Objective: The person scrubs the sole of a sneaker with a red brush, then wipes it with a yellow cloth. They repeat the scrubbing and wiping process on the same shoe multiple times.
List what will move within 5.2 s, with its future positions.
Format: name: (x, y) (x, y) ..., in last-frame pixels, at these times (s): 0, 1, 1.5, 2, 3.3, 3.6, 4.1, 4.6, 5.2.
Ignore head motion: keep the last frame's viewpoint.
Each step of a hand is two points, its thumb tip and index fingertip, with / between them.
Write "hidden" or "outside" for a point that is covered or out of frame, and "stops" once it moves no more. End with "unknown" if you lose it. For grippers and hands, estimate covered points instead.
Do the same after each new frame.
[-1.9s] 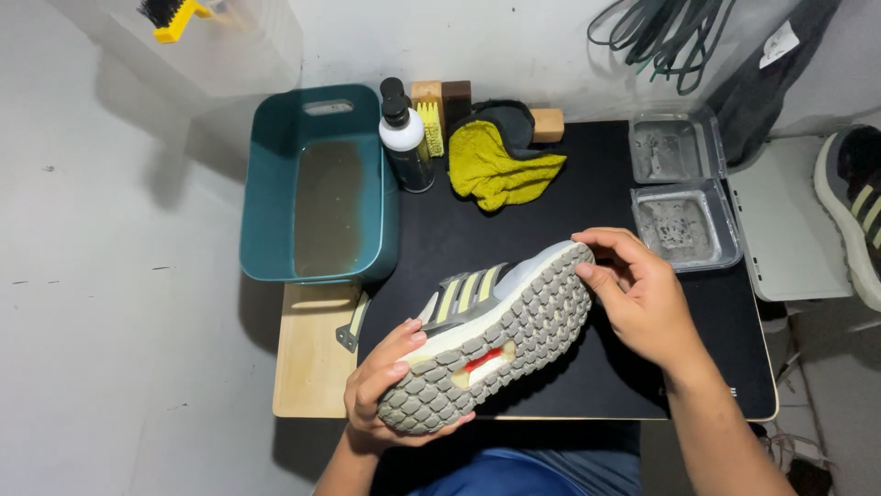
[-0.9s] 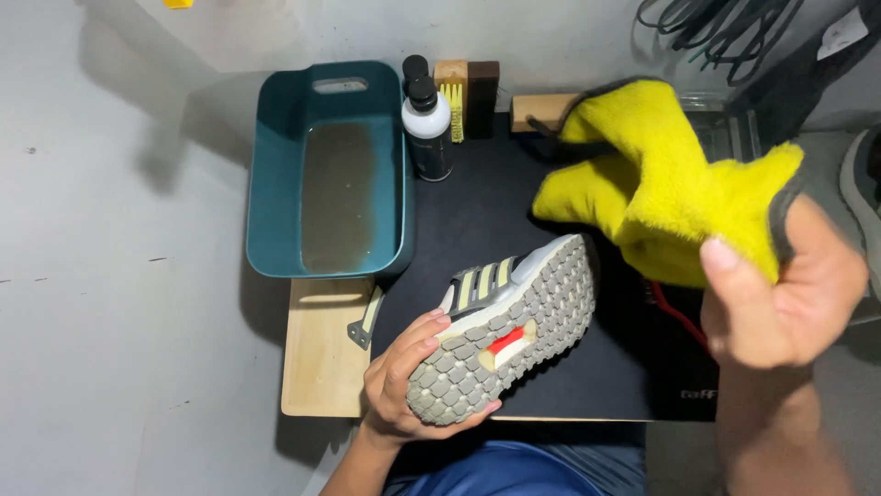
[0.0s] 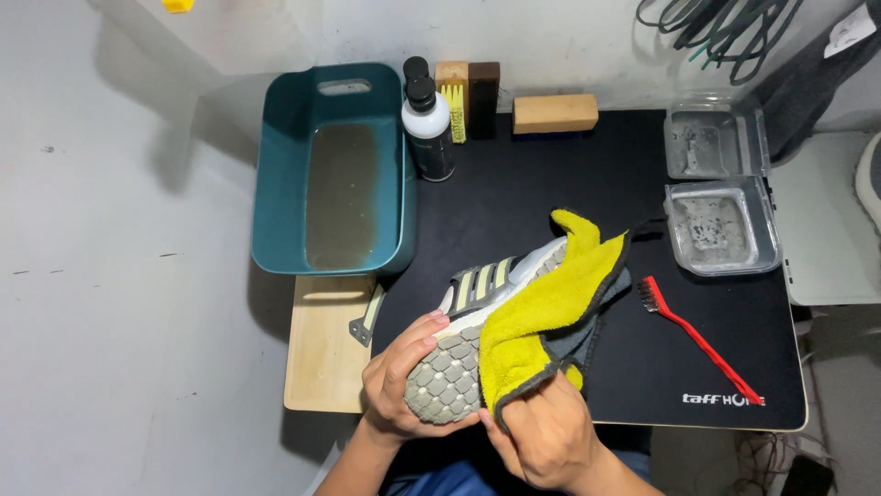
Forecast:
grey sneaker with pale stripes: (482, 333) (496, 332) (497, 332) (495, 337) (518, 324) stops
yellow and grey cloth: (553, 311) (602, 313) (576, 310) (585, 323) hidden (596, 364) (568, 367) (610, 353) (595, 316)
left hand: (484, 418)/(431, 343) (502, 408)/(436, 345) (500, 405)/(439, 345) (494, 419)/(443, 354) (507, 402)/(443, 341) (506, 402)/(446, 342) (505, 401)/(450, 342) (509, 402)/(451, 343) (514, 406)/(457, 348)
right hand: (483, 416)/(501, 408) (610, 390)/(635, 417) (518, 426)/(531, 422) (502, 437)/(502, 411) unknown

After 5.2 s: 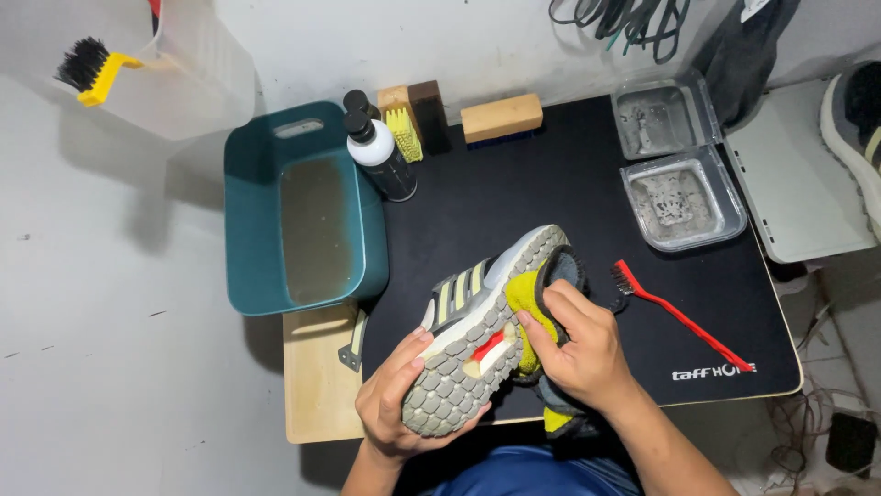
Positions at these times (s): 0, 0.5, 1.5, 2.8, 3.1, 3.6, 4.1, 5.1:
grey sneaker with pale stripes: (479, 331) (484, 335) (493, 331) (491, 329) (489, 332) (481, 340) (504, 345) (537, 344)
yellow and grey cloth: (548, 310) (549, 316) (563, 355) (539, 371) (527, 386) (571, 378) (573, 424) (569, 425)
left hand: (489, 409)/(420, 362) (489, 415)/(422, 369) (490, 406)/(421, 360) (487, 405)/(416, 359) (481, 409)/(413, 360) (462, 418)/(387, 350) (464, 427)/(410, 323) (541, 365)/(495, 331)
right hand: (525, 311)/(545, 324) (529, 330)/(537, 341) (554, 362)/(560, 373) (518, 393)/(523, 408) (506, 423)/(509, 432) (586, 361)/(593, 336) (601, 324)/(587, 293) (603, 332)/(597, 297)

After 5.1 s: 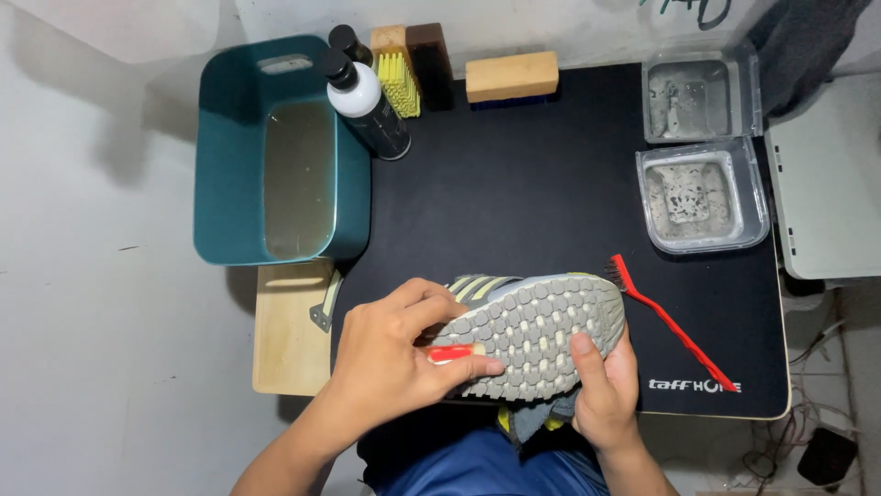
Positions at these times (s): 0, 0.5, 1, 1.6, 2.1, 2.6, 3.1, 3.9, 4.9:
grey sneaker with pale stripes: (507, 339) (471, 364) (462, 392) (429, 320) (446, 330) (448, 329) (447, 341) (453, 335) (454, 315)
yellow and grey cloth: (534, 417) (538, 410) (541, 402) (527, 352) (690, 232) (471, 133) stops
thin red brush: (669, 321) (669, 321) (669, 321) (669, 321) (669, 321) (669, 321) (660, 319) (748, 216) (749, 226)
left hand: (502, 366)/(461, 321) (415, 396)/(364, 336) (399, 453)/(342, 384) (389, 410)/(306, 338) (403, 407)/(324, 337) (405, 414)/(327, 345) (401, 419)/(325, 355) (414, 409)/(337, 342) (415, 362)/(339, 322)
right hand: (581, 334)/(584, 294) (581, 345)/(580, 301) (586, 377)/(598, 321) (519, 437)/(535, 391) (766, 248)/(769, 130) (497, 125)/(485, 79) (678, 350)/(697, 319) (801, 266)/(793, 234) (802, 259)/(797, 241)

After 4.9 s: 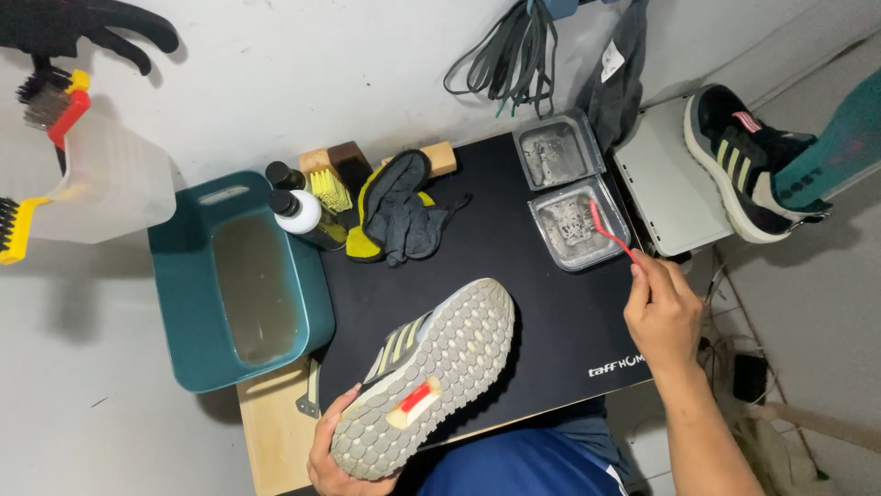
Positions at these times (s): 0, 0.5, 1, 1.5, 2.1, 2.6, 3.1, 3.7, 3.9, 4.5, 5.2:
thin red brush: (618, 241) (620, 250) (619, 250) (623, 248) (642, 244) (585, 257) (585, 251) (585, 249) (584, 247) (592, 262) (514, 305)
left hand: (405, 426)/(335, 414) (402, 434)/(339, 412) (399, 428)/(340, 414) (402, 427)/(343, 412) (397, 425)/(344, 411) (410, 418)/(341, 413) (412, 428)/(341, 408) (411, 434)/(340, 411) (412, 439)/(340, 412) (409, 424)/(346, 413) (390, 441)/(340, 375)
right hand: (648, 266)/(641, 254) (647, 276)/(642, 263) (645, 275)/(642, 264) (653, 274)/(650, 260) (636, 263)/(651, 248) (582, 274)/(603, 257) (582, 271)/(603, 257) (579, 269)/(602, 255) (579, 266)/(601, 254) (593, 273)/(609, 254) (513, 326)/(511, 304)

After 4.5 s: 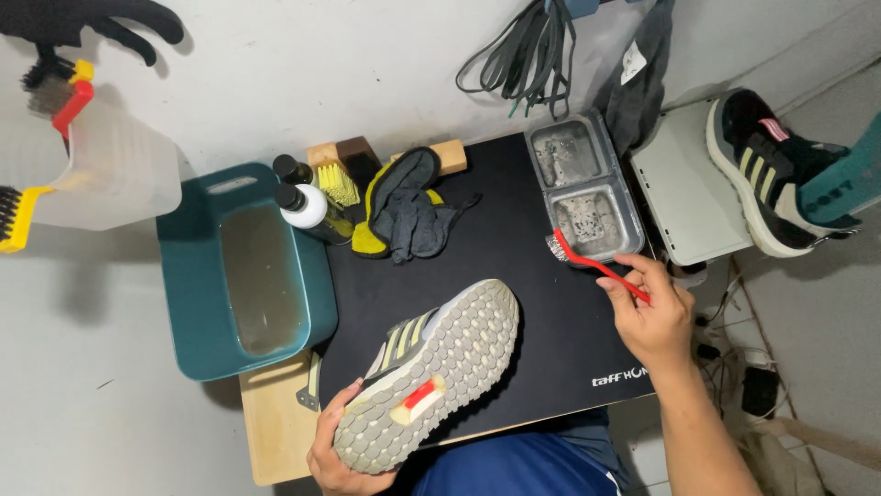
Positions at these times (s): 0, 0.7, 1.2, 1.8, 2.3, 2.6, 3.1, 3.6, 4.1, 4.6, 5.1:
grey sneaker with pale stripes: (428, 376) (423, 379) (429, 373) (441, 361) stops
thin red brush: (600, 267) (517, 310) (518, 322) (555, 337) (530, 335) (566, 309) (543, 336) (518, 358) (533, 354) (571, 326) (580, 329)
left hand: (404, 424)/(341, 410) (384, 439)/(337, 372) (438, 403)/(438, 352) (463, 401)/(443, 321) (453, 397)/(443, 322) stops
right hand: (600, 280)/(618, 261) (515, 330)/(514, 307) (523, 339)/(524, 312) (570, 337)/(577, 353) (537, 326)/(557, 334) (566, 305)/(581, 311) (546, 328)/(564, 336) (530, 349)/(552, 353) (535, 347)/(553, 349) (564, 328)/(583, 332) (577, 326)/(596, 332)

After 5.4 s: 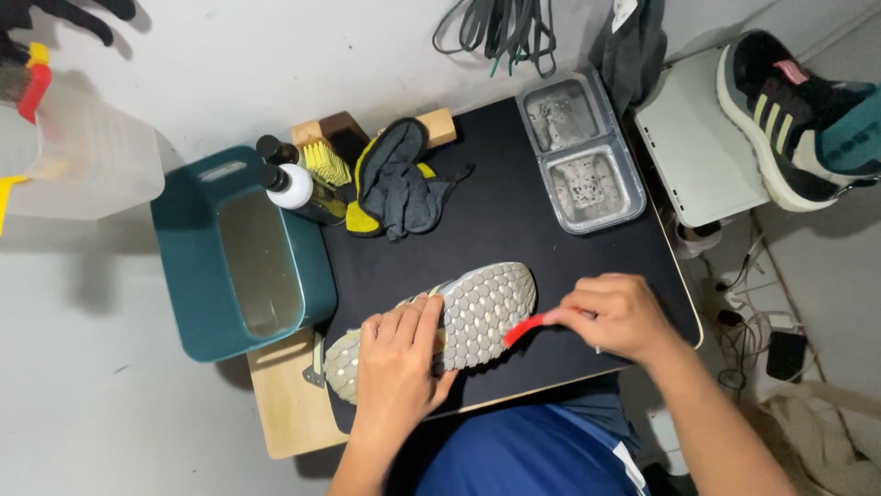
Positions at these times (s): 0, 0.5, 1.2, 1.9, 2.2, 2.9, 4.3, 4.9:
thin red brush: (548, 318) (577, 290) (521, 338) (554, 300) (564, 282) (491, 331) (499, 286) (568, 262)
right hand: (542, 317)/(564, 316) (569, 292)/(594, 291) (525, 330)/(552, 325) (550, 297)/(579, 303) (557, 282)/(583, 289) (497, 323)/(523, 319) (502, 282)/(519, 281) (570, 260)/(578, 265)

